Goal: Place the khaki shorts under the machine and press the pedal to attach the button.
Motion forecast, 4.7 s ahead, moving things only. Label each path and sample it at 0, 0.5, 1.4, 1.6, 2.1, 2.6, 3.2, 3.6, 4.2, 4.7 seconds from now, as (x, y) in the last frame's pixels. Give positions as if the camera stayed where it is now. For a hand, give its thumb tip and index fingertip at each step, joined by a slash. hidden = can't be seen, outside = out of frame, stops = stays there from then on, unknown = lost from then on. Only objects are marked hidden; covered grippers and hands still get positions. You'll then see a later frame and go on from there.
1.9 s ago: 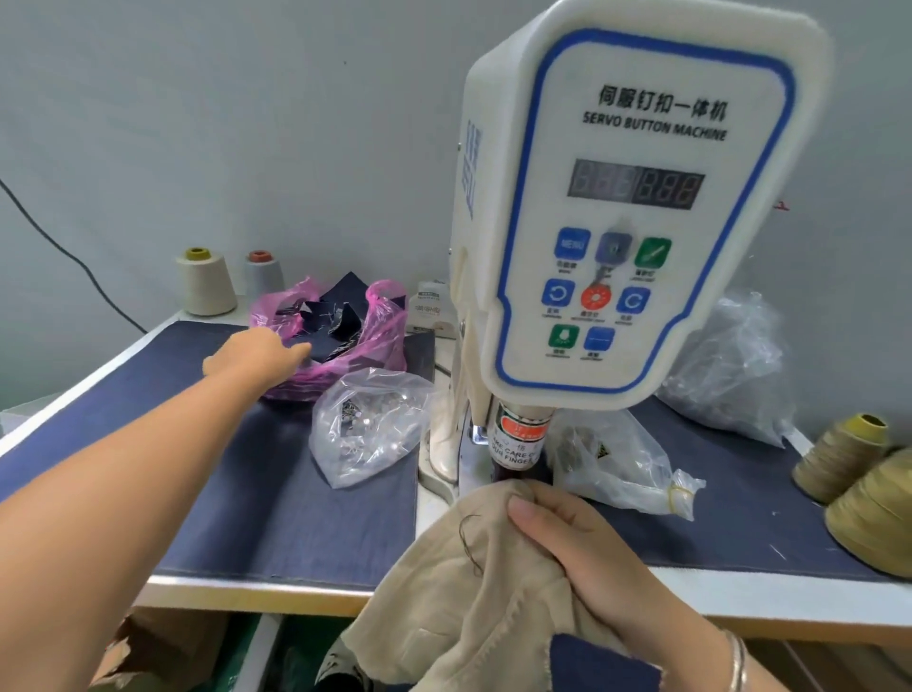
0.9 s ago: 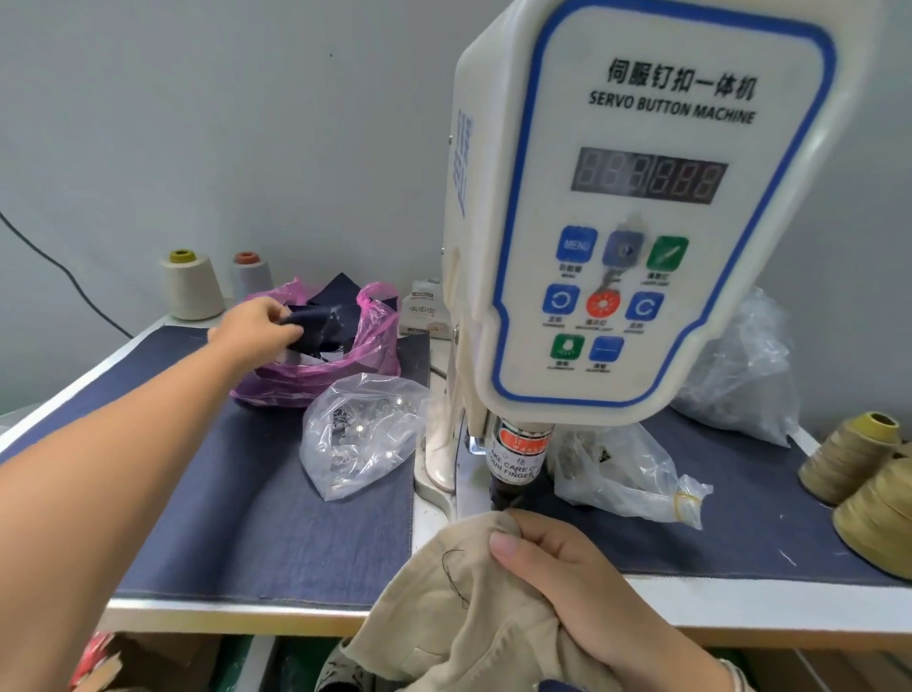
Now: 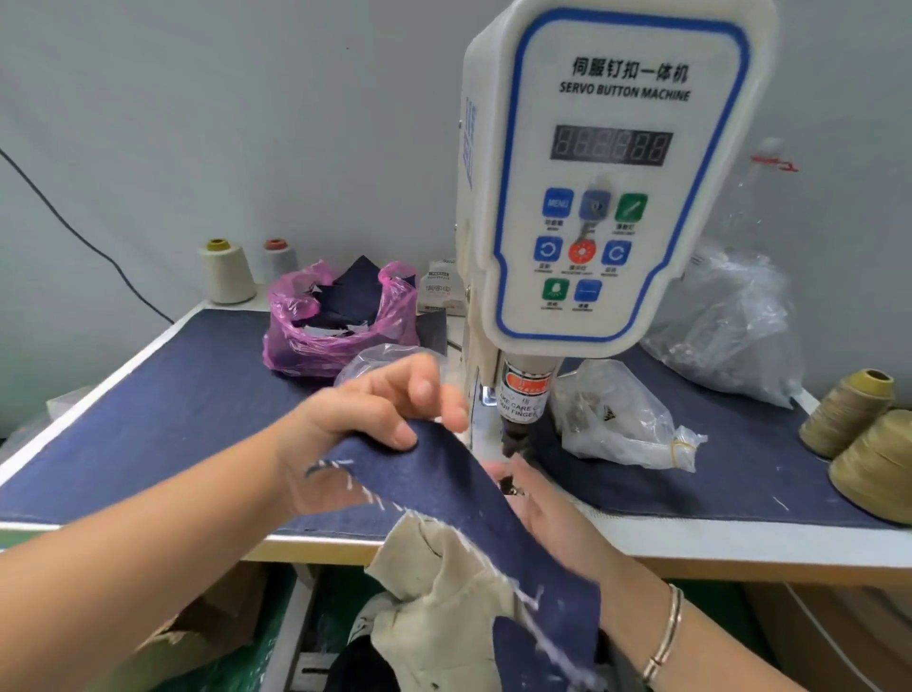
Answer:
khaki shorts: (445, 606) (509, 628) (524, 592) (539, 612) (528, 616) (482, 604) (463, 605) (452, 604) (458, 585) (468, 578)
navy denim strip: (463, 507) (485, 503) (513, 473) (498, 498) (501, 498) (443, 486) (430, 495) (425, 486) (438, 467) (450, 466)
left hand: (421, 449)/(444, 404) (392, 548)/(450, 512) (454, 467)/(446, 472) (438, 499)/(423, 513) (453, 489)/(435, 517) (380, 502)/(381, 497) (347, 505)/(359, 507) (326, 498)/(346, 498) (333, 484)/(374, 452) (351, 479)/(369, 479)
right hand: (506, 466)/(454, 493) (527, 494)/(493, 495) (607, 458)/(585, 466) (600, 472)/(590, 484) (611, 476)/(581, 466) (548, 462)/(530, 466) (525, 459)/(508, 464) (530, 462)/(509, 452) (557, 443)/(541, 427) (571, 437)/(555, 418)

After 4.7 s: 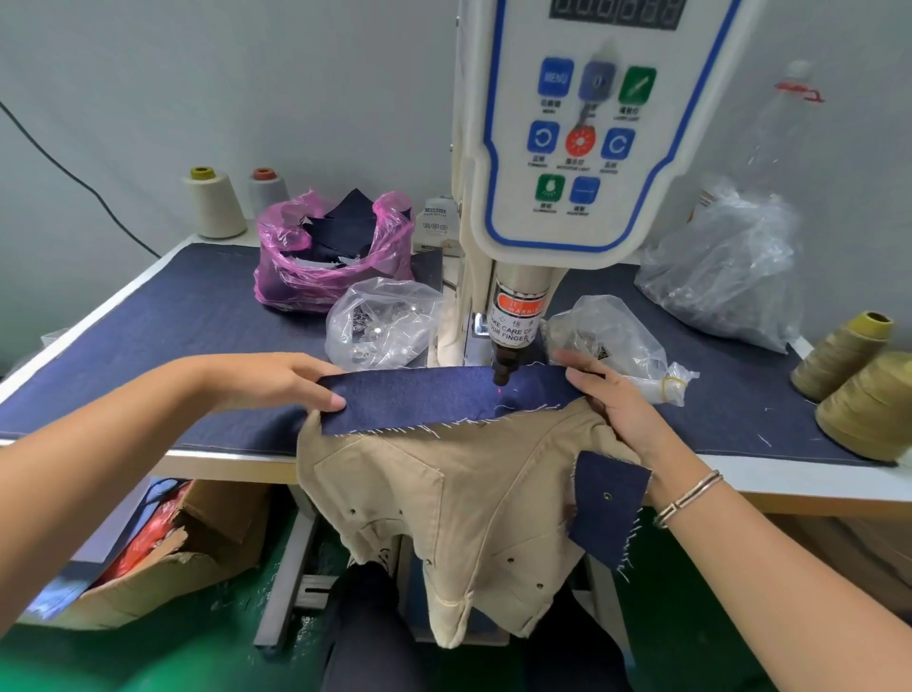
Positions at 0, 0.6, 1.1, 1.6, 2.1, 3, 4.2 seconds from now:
khaki shorts: (456, 499) (439, 505) (443, 509) (455, 513) (469, 523) (464, 517) (470, 515)
navy denim strip: (442, 397) (422, 417) (461, 416) (419, 435) (449, 433) (457, 427) (466, 415)
left hand: (343, 407)/(361, 408) (317, 413)/(350, 392) (435, 390)/(427, 401) (394, 407)/(370, 417) (411, 440)/(419, 405) (448, 400)/(440, 419) (458, 384)/(452, 408)
right hand: (564, 371)/(548, 352) (519, 386)/(511, 368) (515, 390)/(504, 370) (516, 389)/(509, 376) (509, 388)/(504, 374) (514, 396)/(503, 386) (529, 385)/(529, 375)

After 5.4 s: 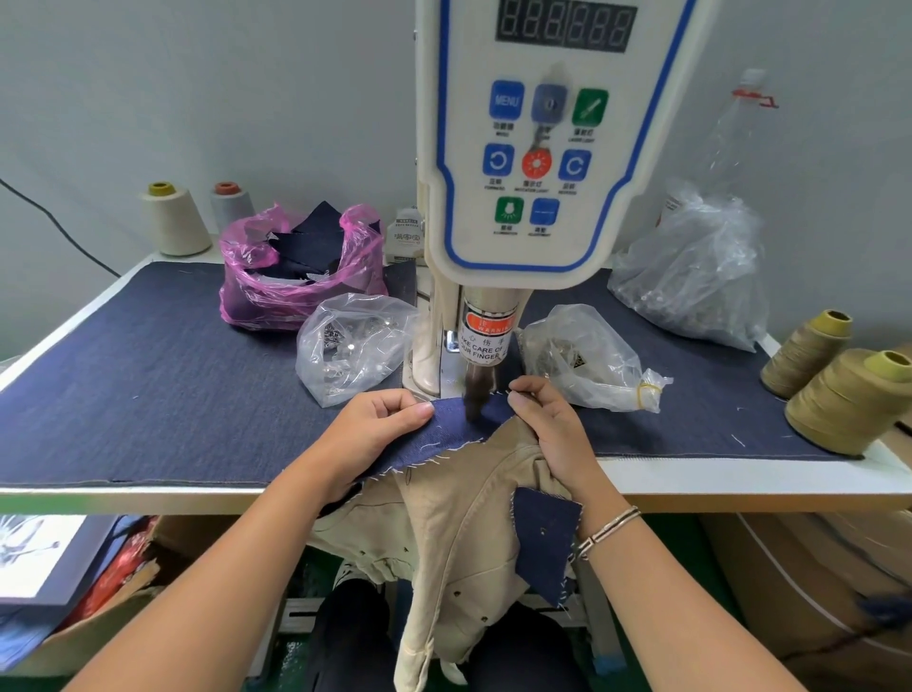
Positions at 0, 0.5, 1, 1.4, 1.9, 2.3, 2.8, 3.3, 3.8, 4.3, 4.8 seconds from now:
khaki shorts: (449, 531) (446, 529) (431, 536) (411, 532) (410, 537) (409, 541) (397, 545) stops
navy denim strip: (442, 431) (443, 433) (428, 429) (418, 408) (414, 413) (404, 425) (378, 431) stops
left hand: (438, 408)/(421, 430) (445, 416)/(426, 433) (415, 404)/(402, 423) (400, 386)/(397, 402) (396, 387)/(390, 404) (386, 394)/(385, 407) (366, 399)/(359, 413) (372, 399)/(367, 412) (369, 393)/(372, 410) stops
right hand: (507, 396)/(504, 386) (507, 400)/(503, 388) (529, 406)/(524, 398) (567, 358)/(558, 364) (564, 360)/(565, 354) (564, 357)/(566, 357) (565, 362)/(564, 358) (575, 348)/(583, 358) (536, 430)/(538, 433) (540, 431)/(536, 431) (536, 448)/(534, 444)

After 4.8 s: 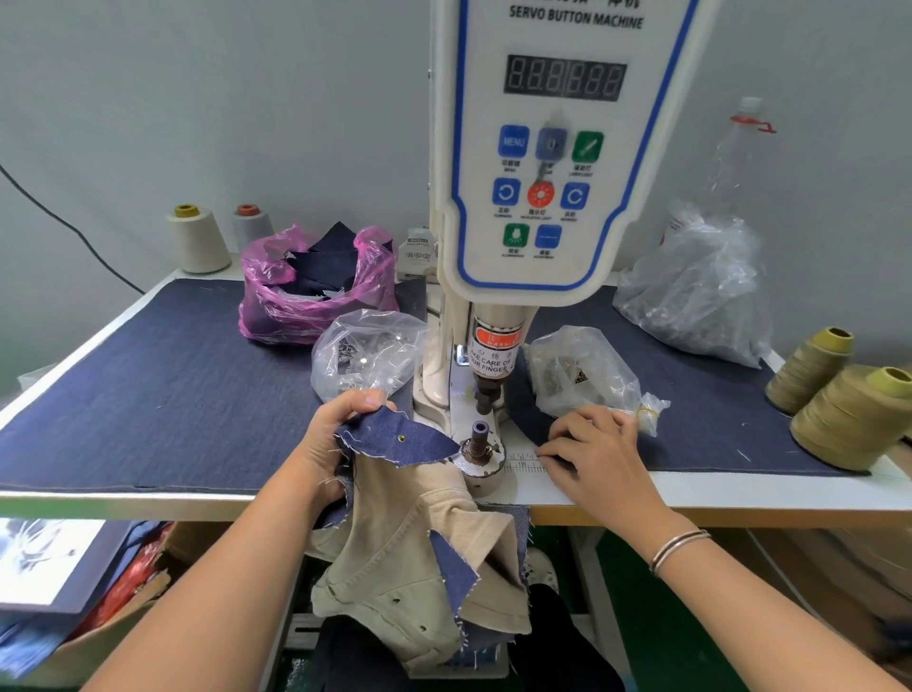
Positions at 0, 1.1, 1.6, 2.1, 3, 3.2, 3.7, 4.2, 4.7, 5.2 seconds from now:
khaki shorts: (406, 554) (403, 555) (399, 553) (388, 545) (378, 527) (374, 526) (375, 532) (396, 546) stops
navy denim strip: (393, 438) (395, 437) (392, 438) (351, 422) (352, 423) (351, 423) (354, 423) (366, 425) stops
left hand: (381, 403)/(381, 420) (384, 405)/(383, 419) (382, 403)/(377, 418) (340, 385)/(353, 396) (348, 387)/(338, 406) (351, 391)/(344, 404) (353, 389)/(351, 400) (359, 392)/(353, 407) (355, 390)/(360, 400) (356, 391)/(363, 399)
right hand: (542, 460)/(541, 457) (487, 418)/(472, 417) (480, 446)/(469, 423) (366, 368)/(363, 367) (355, 353)/(347, 359) (359, 353)/(355, 350) (355, 343)/(362, 345) (471, 444)/(466, 457) (479, 418)/(489, 428) (482, 425)/(481, 420)

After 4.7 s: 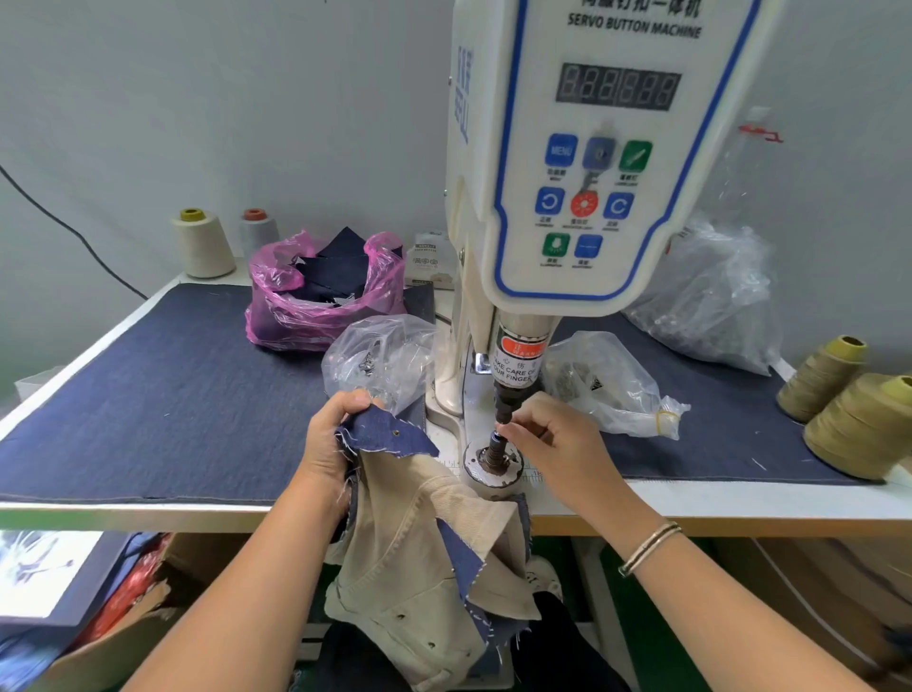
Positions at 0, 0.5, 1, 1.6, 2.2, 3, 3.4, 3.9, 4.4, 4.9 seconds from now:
khaki shorts: (416, 556) (416, 562) (433, 581) (471, 586) (509, 561) (530, 542) (519, 547) (530, 552) (544, 557) (543, 555)
navy denim strip: (385, 434) (384, 434) (440, 498) (462, 487) (521, 445) (546, 434) (540, 441) (555, 443) (571, 443) (572, 442)
left hand: (370, 398)/(376, 408) (371, 398)/(379, 408) (484, 466)/(449, 473) (510, 472)/(505, 475) (450, 453)/(446, 458) (456, 436)/(461, 414) (447, 435)/(455, 412) (467, 443)/(458, 418) (472, 434)/(465, 414) (472, 433)/(461, 414)
right hand: (496, 426)/(508, 437) (500, 434)/(498, 428) (487, 469)/(475, 443) (514, 473)/(495, 467) (606, 416)/(602, 423) (626, 428)/(611, 418) (634, 427)/(631, 408) (651, 428)/(668, 423) (658, 426)/(678, 426) (659, 428)/(679, 426)

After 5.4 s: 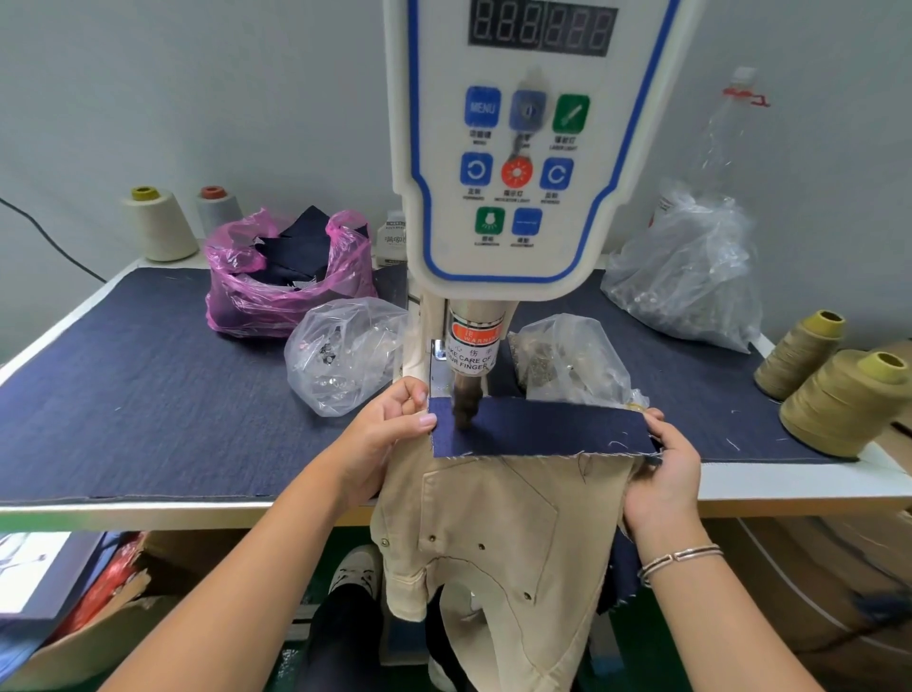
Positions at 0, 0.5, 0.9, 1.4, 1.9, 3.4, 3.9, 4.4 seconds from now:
khaki shorts: (506, 549) (504, 546) (487, 552) (374, 576) (492, 508) (513, 494) (273, 522) (220, 495)
navy denim strip: (542, 429) (536, 429) (497, 447) (477, 436) (620, 369) outside outside (359, 627)
left hand: (435, 422)/(423, 405) (431, 418)/(421, 403) (400, 416)/(410, 394) (465, 397)/(481, 362) (336, 439)/(351, 422) (422, 502)/(444, 494) unknown
right hand: (632, 410)/(650, 410) (631, 408)/(647, 414) (596, 434)/(584, 436) (406, 471)/(412, 456) (550, 374)/(538, 357) (540, 334)/(565, 146) (351, 504)/(380, 345) (231, 372)/(233, 346)

